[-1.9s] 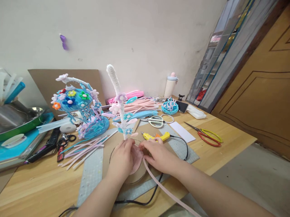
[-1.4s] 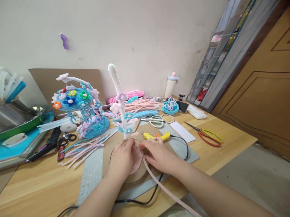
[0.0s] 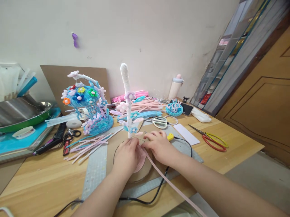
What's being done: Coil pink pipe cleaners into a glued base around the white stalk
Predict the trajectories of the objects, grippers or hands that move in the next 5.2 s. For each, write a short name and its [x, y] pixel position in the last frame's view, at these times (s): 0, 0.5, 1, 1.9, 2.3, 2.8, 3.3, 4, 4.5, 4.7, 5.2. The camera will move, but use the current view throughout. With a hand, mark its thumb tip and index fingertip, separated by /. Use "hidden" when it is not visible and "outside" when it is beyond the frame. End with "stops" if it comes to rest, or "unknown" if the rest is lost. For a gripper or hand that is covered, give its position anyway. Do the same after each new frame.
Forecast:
yellow hot glue gun: [169, 137] [169, 137] [169, 137] [183, 134] [250, 180] [198, 177] [178, 178] [173, 181] stops
long pink pipe cleaner: [167, 180] [168, 180] [169, 183] [170, 186] [131, 182] [145, 127] [146, 128] stops
white flowered stalk with pink coiled base: [129, 119] [130, 119] [129, 119] [131, 125] stops
left hand: [134, 148]/[140, 146] [136, 148]/[140, 146] [134, 148]/[140, 146] [164, 183]/[169, 184] [149, 172]/[150, 170] [153, 143]/[153, 147] [153, 144]/[154, 148] [155, 145]/[153, 151] stops
right hand: [152, 147]/[142, 149] [156, 150]/[143, 152] [160, 154]/[146, 158] [174, 138]/[167, 129] [190, 161]/[182, 159] [174, 177]/[178, 180] [166, 174]/[172, 178] [167, 175]/[173, 179] stops

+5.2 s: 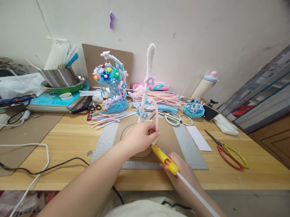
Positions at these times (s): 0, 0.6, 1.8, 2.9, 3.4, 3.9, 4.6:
yellow hot glue gun: [165, 160] [165, 164] [155, 170] [140, 164] [134, 159] [133, 158] [198, 137]
right hand: [162, 162]/[169, 168] [161, 166]/[169, 172] [154, 172]/[162, 177] [145, 166]/[145, 168] [141, 162]/[137, 153] [140, 163]/[134, 150] [192, 140]/[189, 137]

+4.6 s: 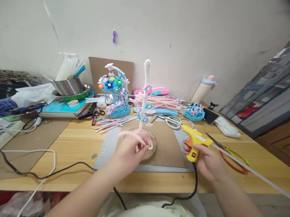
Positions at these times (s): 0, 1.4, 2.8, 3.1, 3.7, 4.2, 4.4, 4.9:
yellow hot glue gun: [196, 139] [174, 129] stops
long pink pipe cleaner: hidden [134, 158] [128, 162] [128, 161] [125, 152] [125, 157] [124, 154] [127, 149]
right hand: [191, 142]/[188, 140] [151, 145]/[150, 145] [145, 149]/[143, 152] stops

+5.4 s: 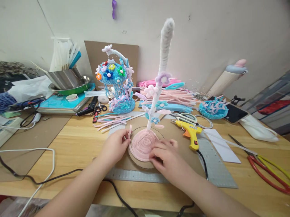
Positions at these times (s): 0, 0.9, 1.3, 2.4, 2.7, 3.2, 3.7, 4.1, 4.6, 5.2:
long pink pipe cleaner: [131, 151] [133, 149] [134, 146] [130, 145] [131, 146] [131, 145] [131, 144] [131, 146] stops
left hand: [129, 140]/[132, 137] [131, 145]/[134, 142] [138, 156]/[138, 139] [132, 151]/[128, 150] [131, 151]/[130, 150] [132, 152]/[131, 150] [138, 155]/[132, 151] [142, 156]/[132, 151] stops
right hand: [152, 157]/[151, 161] [152, 156]/[151, 161] [151, 157]/[151, 161] [152, 156]/[150, 161] [152, 156]/[150, 161] [152, 157]/[151, 161] [152, 157]/[151, 162] [151, 158]/[151, 163] [168, 155]/[161, 157] [162, 163]/[155, 161]

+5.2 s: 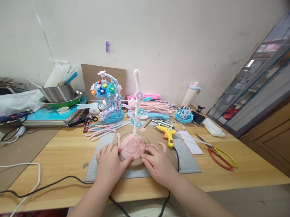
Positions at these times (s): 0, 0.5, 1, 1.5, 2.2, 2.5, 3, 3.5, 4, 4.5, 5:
long pink pipe cleaner: [120, 148] [120, 147] [120, 147] [120, 148] [122, 149] [122, 148] [122, 148] [123, 153] stops
left hand: [129, 156]/[121, 153] [120, 151]/[122, 154] [120, 151]/[122, 155] [120, 151]/[122, 155] [123, 154]/[124, 158] [123, 155]/[125, 157] [118, 158]/[124, 157] [120, 165]/[129, 160] [124, 167]/[131, 161] [125, 169]/[131, 160] [129, 172]/[134, 158]
right hand: [145, 158]/[140, 158] [145, 158]/[140, 157] [150, 152]/[146, 148] [146, 158]/[142, 159] [147, 145]/[145, 147] [147, 146]/[147, 148] [147, 147]/[147, 148] [149, 145]/[148, 147] [151, 165]/[144, 160] [149, 173]/[141, 162] [146, 174]/[138, 161]

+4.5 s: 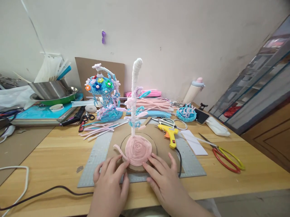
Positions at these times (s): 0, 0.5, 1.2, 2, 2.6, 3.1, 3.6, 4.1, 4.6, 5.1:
left hand: [123, 173]/[130, 163] [128, 176]/[133, 161] [128, 180]/[134, 163] [127, 182]/[134, 163] [128, 177]/[134, 162] [124, 176]/[134, 162] stops
right hand: [149, 177]/[141, 165] [146, 178]/[137, 164] [157, 169]/[151, 164] [156, 163]/[152, 154] [154, 163]/[153, 143] [150, 147]/[147, 130] [146, 141]/[141, 127] [153, 133]/[150, 124] [157, 131]/[154, 126] [150, 134]/[141, 133]

